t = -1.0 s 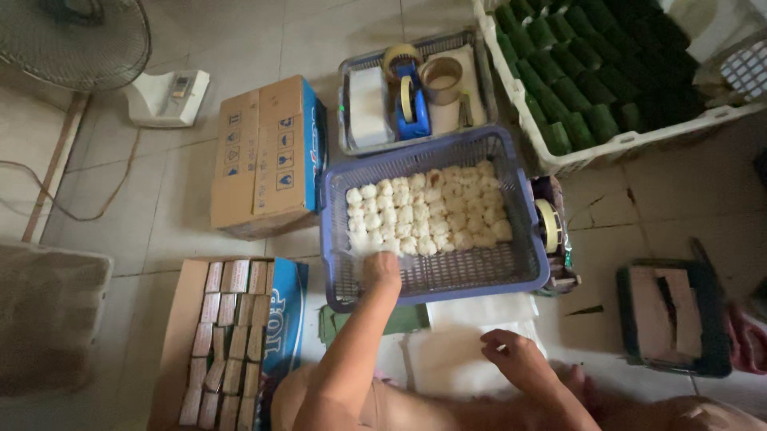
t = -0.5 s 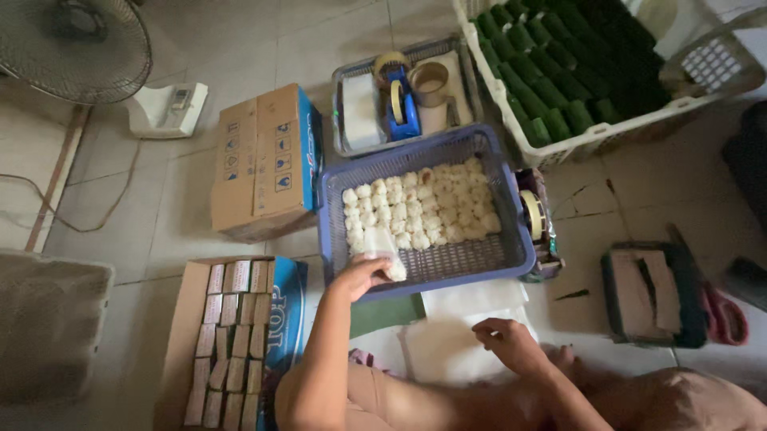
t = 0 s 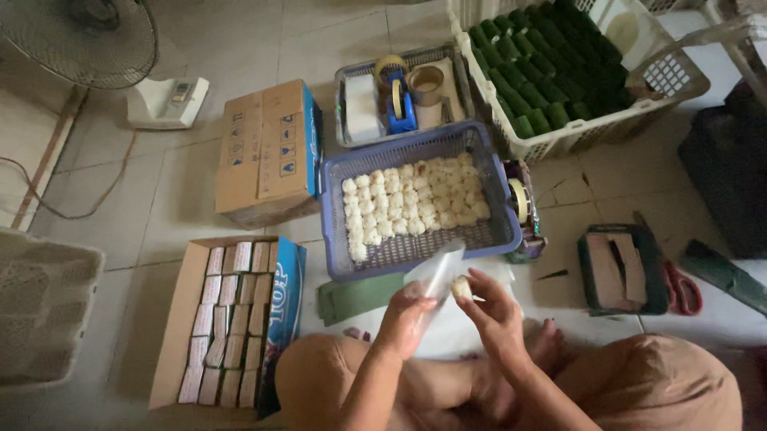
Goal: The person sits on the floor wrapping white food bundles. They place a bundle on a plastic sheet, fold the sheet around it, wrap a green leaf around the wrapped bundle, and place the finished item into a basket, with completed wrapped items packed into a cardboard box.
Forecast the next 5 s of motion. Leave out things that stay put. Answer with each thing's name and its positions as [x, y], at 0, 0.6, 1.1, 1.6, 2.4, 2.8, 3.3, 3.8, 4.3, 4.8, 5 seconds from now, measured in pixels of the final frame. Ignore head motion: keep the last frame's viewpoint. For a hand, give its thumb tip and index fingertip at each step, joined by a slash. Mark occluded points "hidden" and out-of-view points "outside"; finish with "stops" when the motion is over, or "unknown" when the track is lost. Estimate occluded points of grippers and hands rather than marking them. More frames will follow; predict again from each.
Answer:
white food ball: [461, 289] [443, 304] [427, 303] [433, 298] [463, 307] [463, 313] [427, 314] hidden hidden hidden hidden
translucent white plastic sheet: [435, 277] [429, 288] [425, 289] [429, 291] [459, 307] [455, 311] [421, 313] [457, 354] hidden hidden hidden
green leaf strip: [361, 297] [361, 297] [361, 297] [361, 297] [361, 297] [373, 294] [379, 340] [437, 341] [435, 311] [443, 313] [446, 313]
left hand: [433, 301]/[434, 293] [432, 305]/[423, 278] [433, 303]/[425, 286] [447, 305]/[444, 286] [378, 309]/[367, 306] [349, 299]/[337, 288] [364, 312]/[384, 300] [416, 302]/[431, 290] [446, 311]/[424, 279] [442, 308]/[420, 277] [445, 310]/[427, 289]
right hand: [458, 299]/[465, 273] [442, 310]/[439, 296] [458, 333]/[462, 303] [452, 320]/[460, 294] [459, 310]/[456, 305] [467, 316]/[464, 308] [443, 314]/[437, 301] [446, 325]/[445, 314] [451, 317]/[462, 291] [454, 312]/[456, 298] [452, 317]/[460, 300]

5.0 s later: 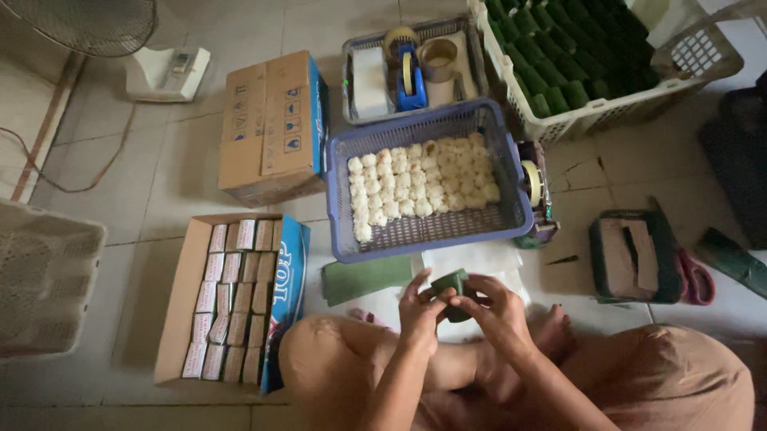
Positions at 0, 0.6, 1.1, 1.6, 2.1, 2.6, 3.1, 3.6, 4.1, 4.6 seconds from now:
green leaf strip: [453, 295] [476, 262] [466, 259] [473, 267] [463, 313] [470, 300] [474, 303] [472, 308] [446, 318] [469, 324]
small clear plastic wrapper: hidden [429, 265] [425, 266] [377, 290] [449, 292] hidden hidden hidden hidden hidden
left hand: [450, 292]/[432, 271] [440, 266]/[424, 265] [415, 262]/[417, 258] [378, 279]/[379, 278] [452, 291]/[444, 272] [466, 289]/[455, 268] [453, 299]/[451, 282] [457, 297]/[449, 275] [448, 298]/[440, 277] [456, 302]/[451, 281]
right hand: [458, 299]/[466, 283] [474, 263]/[481, 253] [463, 261]/[472, 248] [472, 256]/[475, 248] [474, 289]/[481, 284] [474, 290]/[473, 282] [622, 258]/[625, 260] [615, 255]/[625, 255] [619, 255]/[633, 243] [625, 249]/[638, 240]

